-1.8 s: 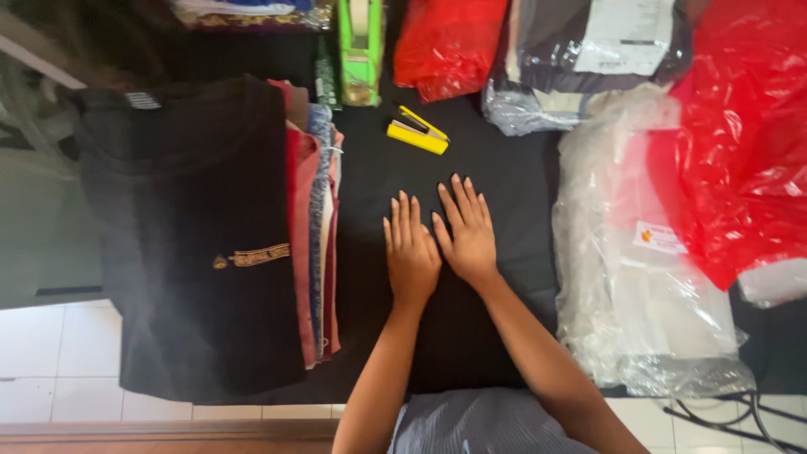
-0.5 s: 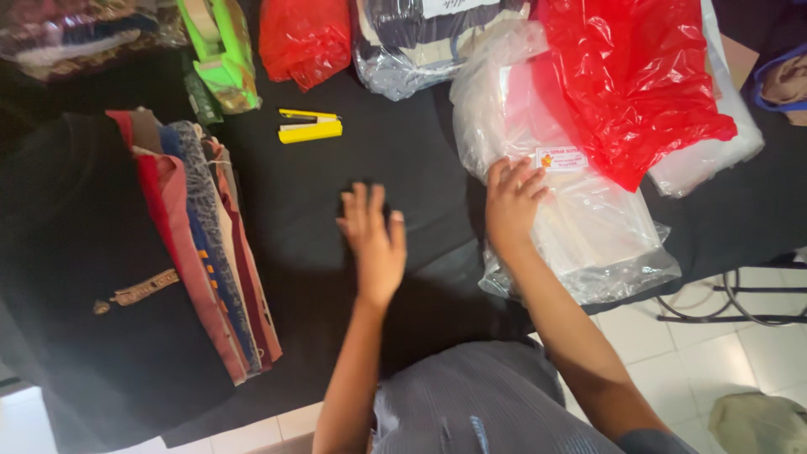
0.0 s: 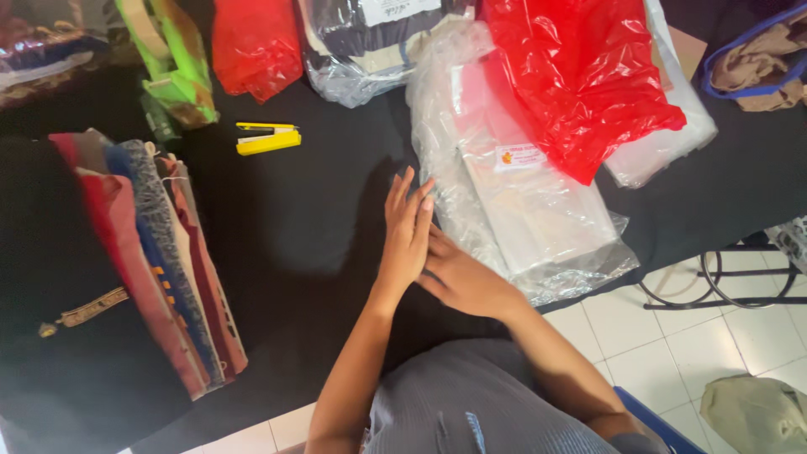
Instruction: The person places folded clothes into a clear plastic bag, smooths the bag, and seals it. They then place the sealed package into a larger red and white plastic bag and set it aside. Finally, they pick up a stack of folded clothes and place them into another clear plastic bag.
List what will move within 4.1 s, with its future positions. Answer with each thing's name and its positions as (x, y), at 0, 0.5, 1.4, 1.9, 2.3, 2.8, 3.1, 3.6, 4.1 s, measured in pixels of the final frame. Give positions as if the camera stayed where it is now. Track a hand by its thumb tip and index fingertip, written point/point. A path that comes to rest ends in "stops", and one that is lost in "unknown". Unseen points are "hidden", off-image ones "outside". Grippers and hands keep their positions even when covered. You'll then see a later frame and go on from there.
pack of clear bags with green leaf logo: (662, 132) (662, 132) (662, 132) (656, 131) (547, 162) (497, 197) (491, 206) (499, 159) (494, 124)
pack of clear bags with orange and red label: (520, 170) (500, 168) (528, 169) (529, 181) (434, 206) stops
large red plastic bag: (583, 76) (583, 76) (583, 76) (583, 76) (583, 76) (601, 45) (670, 94) stops
left hand: (426, 204)/(431, 184) (484, 180)/(484, 150) (498, 159)/(477, 130) (492, 171)/(480, 140) (476, 164)/(466, 147) (443, 204)/(430, 186) (452, 202)/(442, 192) (451, 194)/(447, 184) (432, 157)/(421, 140)
right hand: (419, 280)/(410, 246) (462, 199)/(460, 158) (582, 154)/(570, 121) (617, 168)/(595, 130) (542, 247)/(503, 215) (548, 122)/(564, 80) (536, 166)/(544, 138) (542, 191)/(558, 139) (535, 193)/(542, 146)

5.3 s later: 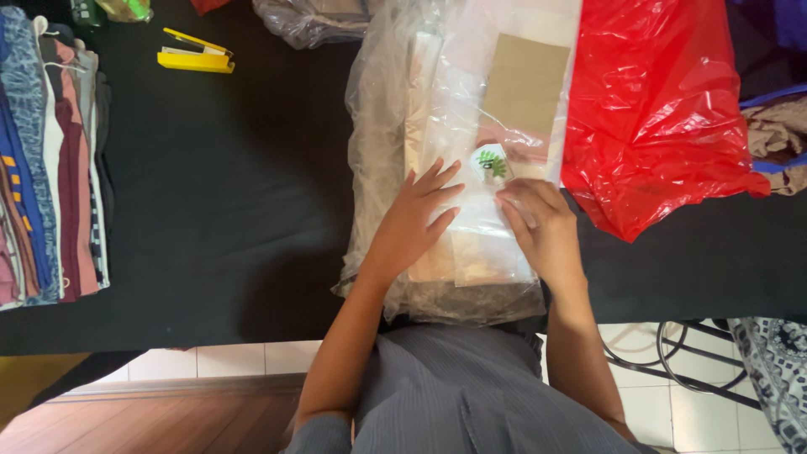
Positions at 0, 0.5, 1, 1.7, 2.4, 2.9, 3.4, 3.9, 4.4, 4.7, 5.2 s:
pack of clear bags with green leaf logo: (498, 101) (491, 102) (492, 108) (498, 110) (498, 113) (497, 115) (487, 117) (488, 113) (488, 105) (496, 104) (495, 107)
left hand: (456, 213)/(465, 191) (456, 219)/(462, 206) (451, 208)/(458, 195) (457, 213)/(457, 199) (459, 200)/(474, 179) (486, 192)/(486, 154) (476, 229)/(468, 218) (461, 224)/(450, 185) (454, 217)/(450, 182) (463, 218)/(464, 182) (492, 192)/(489, 160)
right hand: (503, 205)/(507, 192) (464, 223)/(470, 192) (469, 230)/(470, 219) (470, 239)/(472, 228) (495, 254)/(478, 218) (504, 233)/(515, 225) (488, 228)/(489, 222) (475, 232)/(469, 229) (486, 237)/(503, 228) (501, 229)/(504, 199) (479, 230)/(492, 201)

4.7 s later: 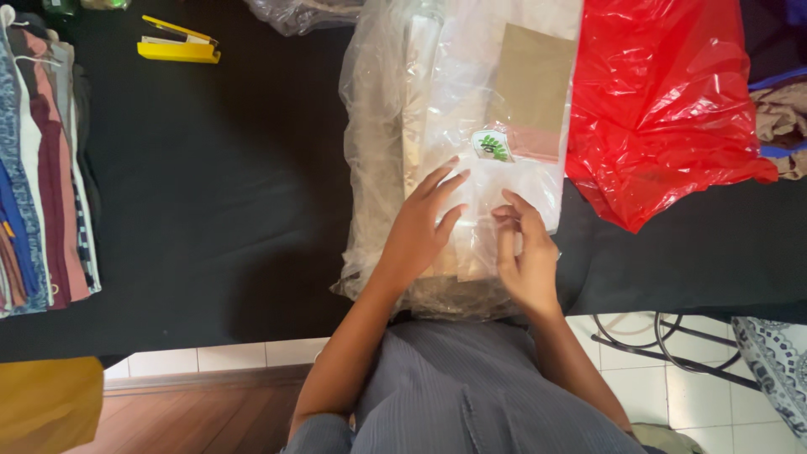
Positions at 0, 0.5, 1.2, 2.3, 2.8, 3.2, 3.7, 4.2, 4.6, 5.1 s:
single clear plastic bag: hidden hidden hidden (509, 210) (508, 220) (516, 235) (516, 239) (520, 239) (517, 244) (517, 281)
left hand: (466, 209)/(467, 173) (496, 183)/(493, 151) (505, 153)/(516, 141) (494, 158)/(520, 126) (485, 154)/(521, 122) unknown
right hand: (504, 221)/(508, 190) (483, 222)/(496, 192) (500, 236)/(509, 226) (513, 247)/(516, 196) (511, 249)/(514, 227) (504, 249)/(529, 246) (506, 252)/(521, 229) (541, 248)/(540, 231) (517, 241)/(553, 223) (535, 270)/(553, 285)

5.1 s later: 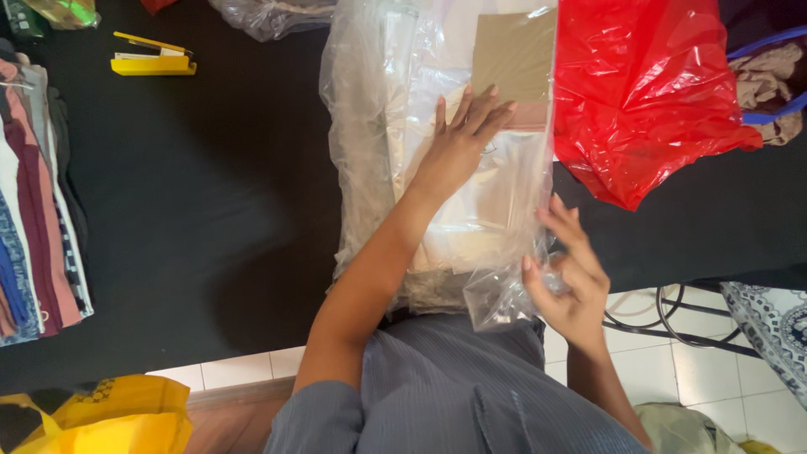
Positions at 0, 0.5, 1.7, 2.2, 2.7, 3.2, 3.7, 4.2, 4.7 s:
pack of clear bags with green leaf logo: (483, 86) (485, 86) (477, 86) (474, 82) (475, 88) (475, 84) (469, 75) (494, 61) (494, 61)
single clear plastic bag: (511, 271) (520, 315) (519, 277) (511, 265) (514, 275) (528, 314) (543, 287) (493, 151) (466, 104)
left hand: (472, 143)/(509, 105) (473, 141)/(509, 106) (450, 231)/(442, 147) (450, 203)/(448, 173) (454, 211)/(458, 166) (456, 206)/(457, 170) (453, 190)/(461, 149) (512, 203)/(502, 91) (444, 118)/(449, 62)
right hand: (528, 258)/(547, 273) (530, 302)/(558, 282) (504, 245)/(519, 215) (489, 212)/(501, 187) (497, 232)/(546, 181) (501, 292)/(507, 236) (610, 314)/(610, 285) (488, 207)/(556, 140) (519, 172)/(604, 110)

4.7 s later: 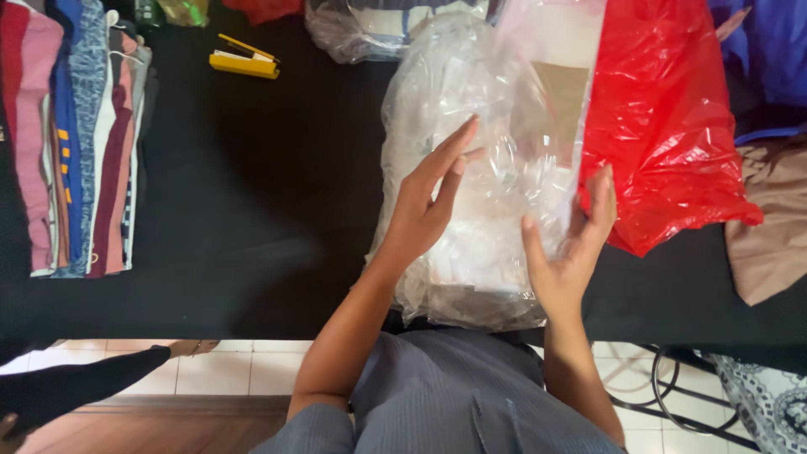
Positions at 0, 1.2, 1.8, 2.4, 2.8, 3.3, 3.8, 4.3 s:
single clear plastic bag: (485, 158) (318, 225) (292, 250) (236, 267) (233, 282) (294, 318) (271, 301) (304, 300)
left hand: (466, 166)/(477, 122) (240, 208)/(239, 180) (235, 242)/(238, 226) (211, 308)/(166, 197) (257, 276)/(281, 245) (239, 297)/(232, 237) (227, 251)/(233, 237) (223, 262)/(226, 254)
right hand: (523, 223)/(602, 181) (366, 205)/(372, 172) (365, 227)/(383, 210) (321, 255)/(312, 231) (289, 269)/(312, 223) (394, 282)/(396, 279) (346, 298)/(372, 276) (388, 276)/(385, 274)

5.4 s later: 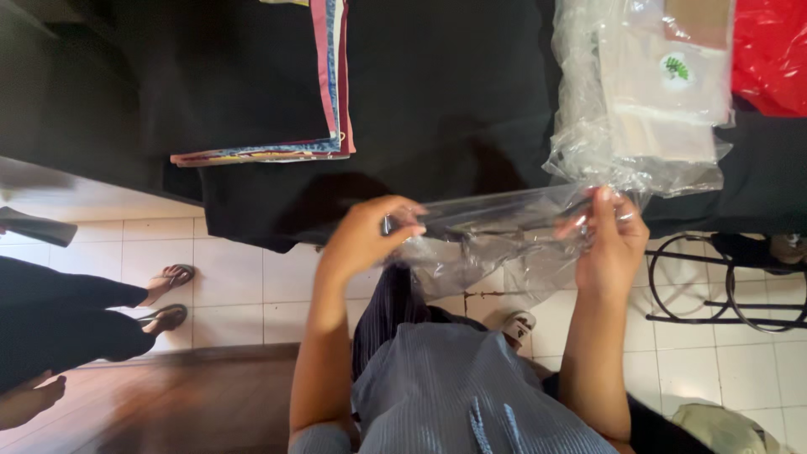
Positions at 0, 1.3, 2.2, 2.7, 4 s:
single clear plastic bag: (504, 237) (432, 227) (412, 228) (415, 218) (398, 237)
left hand: (422, 236)/(421, 214) (330, 194)/(340, 184) (333, 180)/(341, 176) (336, 186)/(341, 181) (399, 190)/(401, 213)
right hand: (602, 193)/(586, 196) (536, 203)/(524, 191) (486, 226)/(486, 220) (499, 202)/(497, 212) (388, 195)/(394, 210)

